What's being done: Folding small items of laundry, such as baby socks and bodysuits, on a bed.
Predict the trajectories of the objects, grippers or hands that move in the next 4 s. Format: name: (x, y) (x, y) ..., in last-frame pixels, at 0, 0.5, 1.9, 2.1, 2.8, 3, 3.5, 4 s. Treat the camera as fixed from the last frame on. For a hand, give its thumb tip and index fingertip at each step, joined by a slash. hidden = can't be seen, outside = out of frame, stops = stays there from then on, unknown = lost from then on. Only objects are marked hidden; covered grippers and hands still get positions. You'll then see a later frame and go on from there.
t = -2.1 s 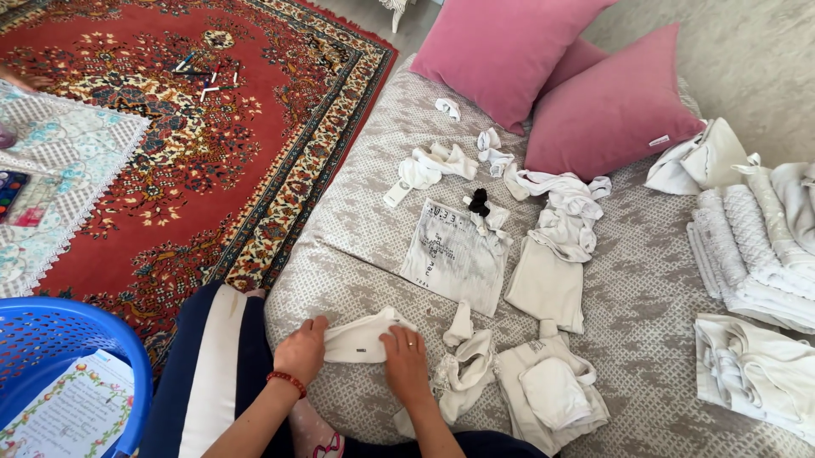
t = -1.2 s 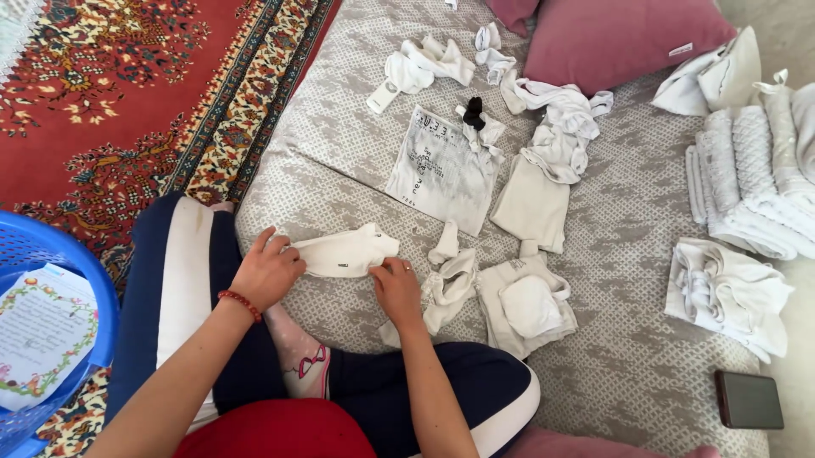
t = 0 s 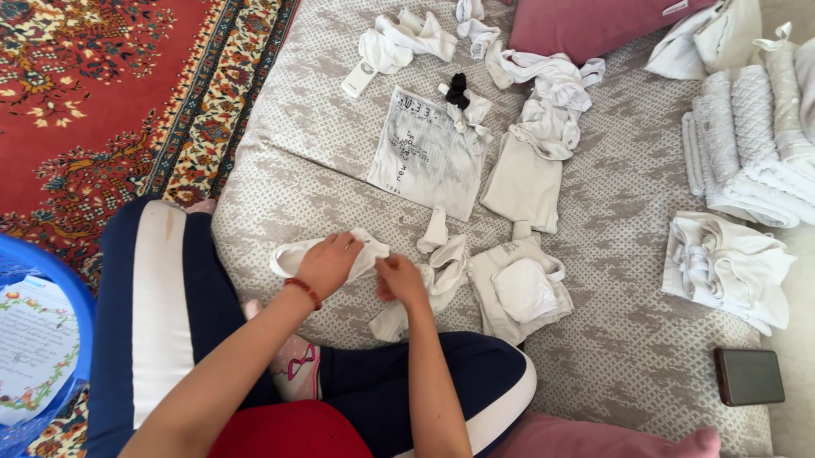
pair of white ankle socks with dark logo: (341, 254) (349, 261) (338, 257) (339, 258) (345, 254) (337, 258) (323, 259) (316, 263)
left hand: (349, 258)/(355, 249) (356, 243)/(347, 232) (284, 251)/(268, 253) (293, 257)/(285, 264) (317, 266)/(297, 266) (315, 263)/(298, 265) (313, 266)/(297, 253) (303, 259)/(308, 267)
right hand: (377, 264)/(381, 270) (373, 276)/(371, 284) (305, 297)/(307, 268) (290, 307)/(297, 278) (322, 282)/(320, 273) (341, 268)/(341, 259) (334, 274)/(346, 264) (318, 286)/(320, 265)

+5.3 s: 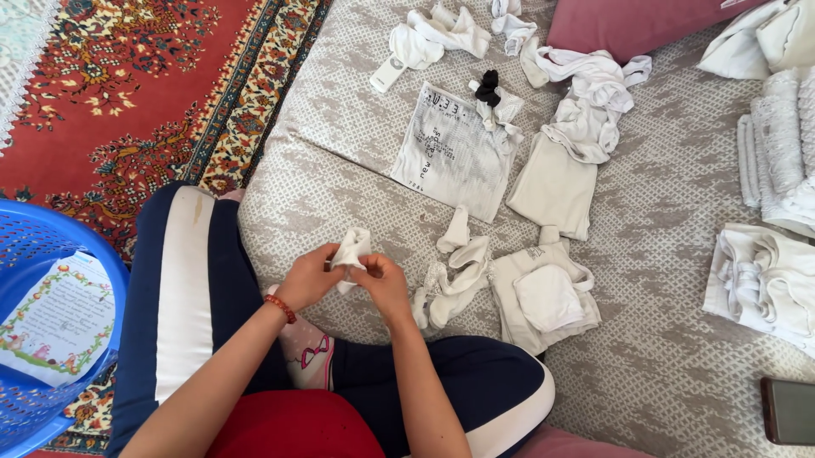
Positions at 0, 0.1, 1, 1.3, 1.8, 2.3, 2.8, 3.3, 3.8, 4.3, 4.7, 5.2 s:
pair of white ankle socks with dark logo: (352, 252) (348, 255) (388, 293) (382, 302) (391, 289) (397, 274) (371, 276) (362, 294) (361, 187) (347, 164) stops
small white sock with tan heart: (514, 32) (514, 32) (514, 32) (514, 32) (514, 32) (514, 32) (514, 32) (514, 32) (514, 32) (514, 32) (495, 46) (466, 174)
small white sock with tan heart: (455, 230) (455, 230) (455, 230) (455, 230) (455, 230) (455, 230) (455, 230) (455, 230) (462, 236) (443, 229) (437, 234) (418, 243)
left hand: (349, 266)/(346, 250) (344, 272)/(342, 251) (370, 307)/(382, 292) (368, 312)/(378, 300) (385, 296)/(388, 289) (368, 282)/(359, 244) (328, 258)/(337, 256) (357, 275)/(352, 244) (351, 188)/(347, 185) (446, 91)/(459, 82) (466, 50)/(466, 43) (410, 172)/(408, 163)
right hand: (354, 270)/(355, 264) (365, 270)/(365, 259) (400, 301)/(383, 290) (421, 280)/(404, 273) (414, 273)/(415, 276) (422, 264)/(416, 269) (408, 267)/(408, 269) (376, 289)/(380, 285) (443, 247)/(459, 239) (433, 225)/(428, 218) (423, 234)/(418, 227) (416, 229)/(415, 220)

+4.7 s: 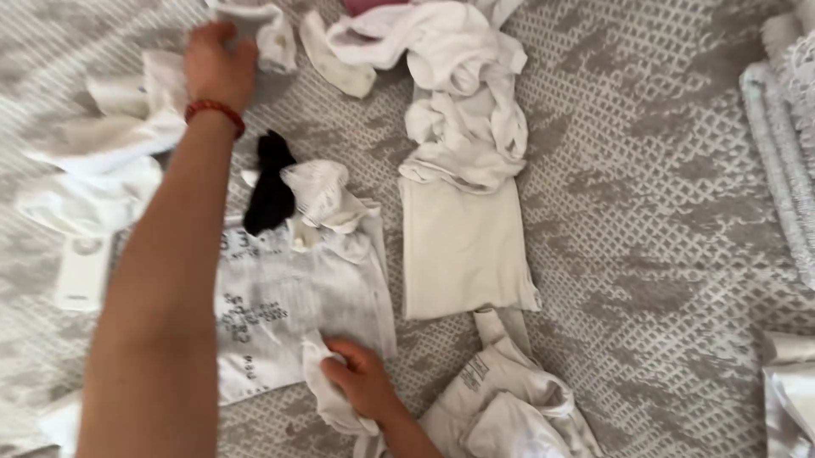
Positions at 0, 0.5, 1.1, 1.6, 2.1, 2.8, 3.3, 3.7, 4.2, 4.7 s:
small white sock with tan heart: (267, 33) outside outside outside outside outside outside outside outside outside
small white sock with tan heart: (331, 385) (317, 398) (328, 428) stops
left hand: (247, 45)/(240, 33) outside/(157, 441) outside outside outside outside outside outside outside outside
right hand: (327, 364)/(321, 348) (312, 365)/(309, 345) outside outside outside outside outside outside outside outside

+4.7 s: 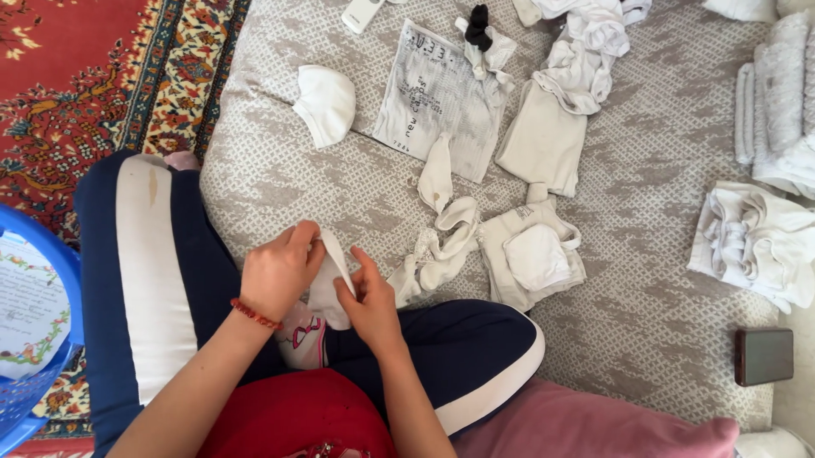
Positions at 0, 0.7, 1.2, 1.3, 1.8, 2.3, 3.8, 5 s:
small white sock with tan heart: (331, 277) (345, 225) (382, 219) (393, 219) (414, 223) (419, 228) (426, 213) (404, 215)
small white sock with tan heart: (436, 176) (436, 176) (436, 176) (436, 176) (436, 176) (436, 176) (436, 176) (409, 237)
left hand: (318, 239)/(310, 237) (303, 222)/(294, 202) (371, 223)/(367, 214) (371, 220)/(367, 211) (371, 213)/(361, 207) (388, 226)/(376, 215) (382, 197)/(389, 190) (394, 242)/(384, 240)
right hand: (340, 284)/(348, 260) (372, 229)/(374, 223) (390, 244)/(387, 222) (388, 243)/(386, 216) (398, 216)/(388, 209) (371, 230)/(381, 220) (395, 210)/(405, 204) (415, 236)/(416, 231)

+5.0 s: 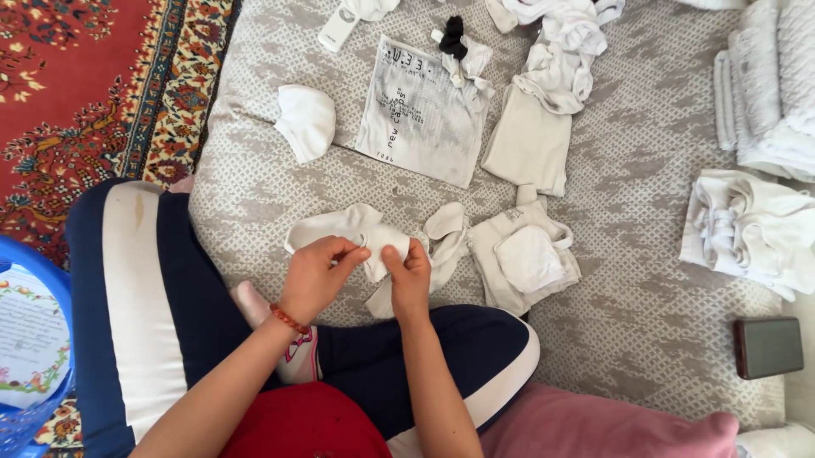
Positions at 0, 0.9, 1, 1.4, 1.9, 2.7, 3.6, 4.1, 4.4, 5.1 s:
small white sock with tan heart: (386, 248) (373, 251) (361, 250) (353, 256) (344, 283) (346, 260) (361, 275) (361, 288) (361, 280) (350, 264)
left hand: (366, 253)/(357, 252) (347, 256)/(356, 250) (335, 241)/(353, 233) (333, 241)/(318, 231) (314, 287)/(327, 283) (302, 273)/(306, 261) (347, 291)/(345, 281) (355, 300)/(351, 283) (345, 289)/(344, 272) (299, 261)/(293, 252)
right hand: (390, 246)/(392, 241) (365, 267)/(368, 245) (361, 275)/(362, 251) (386, 268)/(378, 254) (375, 273)/(368, 271) (380, 275)/(371, 275) (362, 279)/(374, 269) (366, 281)/(369, 270) (360, 280)/(356, 266) (387, 256)/(395, 247)

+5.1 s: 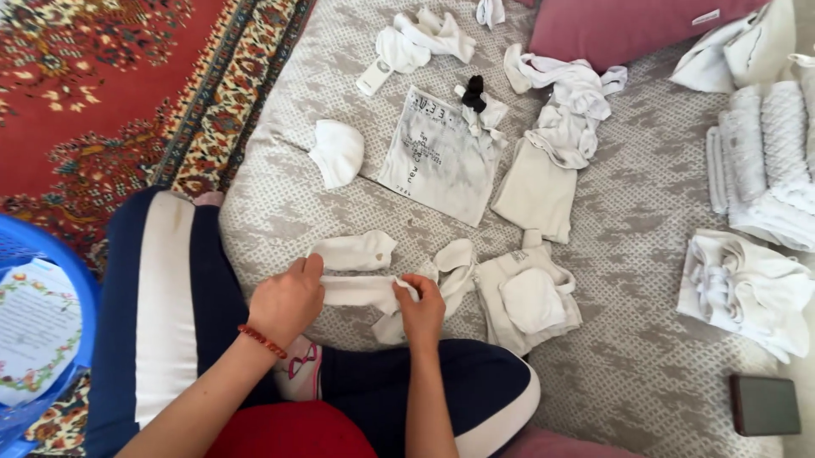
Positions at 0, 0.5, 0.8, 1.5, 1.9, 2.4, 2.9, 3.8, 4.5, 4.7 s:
small white sock with tan heart: (360, 291) (355, 299) (374, 294) (381, 299) (382, 299) (370, 299) (378, 314) (370, 273) (348, 255) (345, 254)
left hand: (315, 284)/(310, 275) (318, 310)/(317, 291) (364, 296)/(363, 280) (371, 305)/(370, 300) (373, 314)/(371, 310) (357, 299)/(349, 291) (374, 320)/(372, 310) (327, 285)/(323, 279) (316, 260)/(298, 264) (311, 256)/(294, 254)
right hand: (397, 286)/(405, 279) (389, 285)/(401, 277) (370, 297)/(379, 282) (381, 302)/(393, 298) (382, 304)/(395, 302) (373, 300)/(376, 288) (386, 278)/(389, 270) (408, 249)/(422, 267) (370, 235)/(387, 241) (362, 240)/(380, 241)

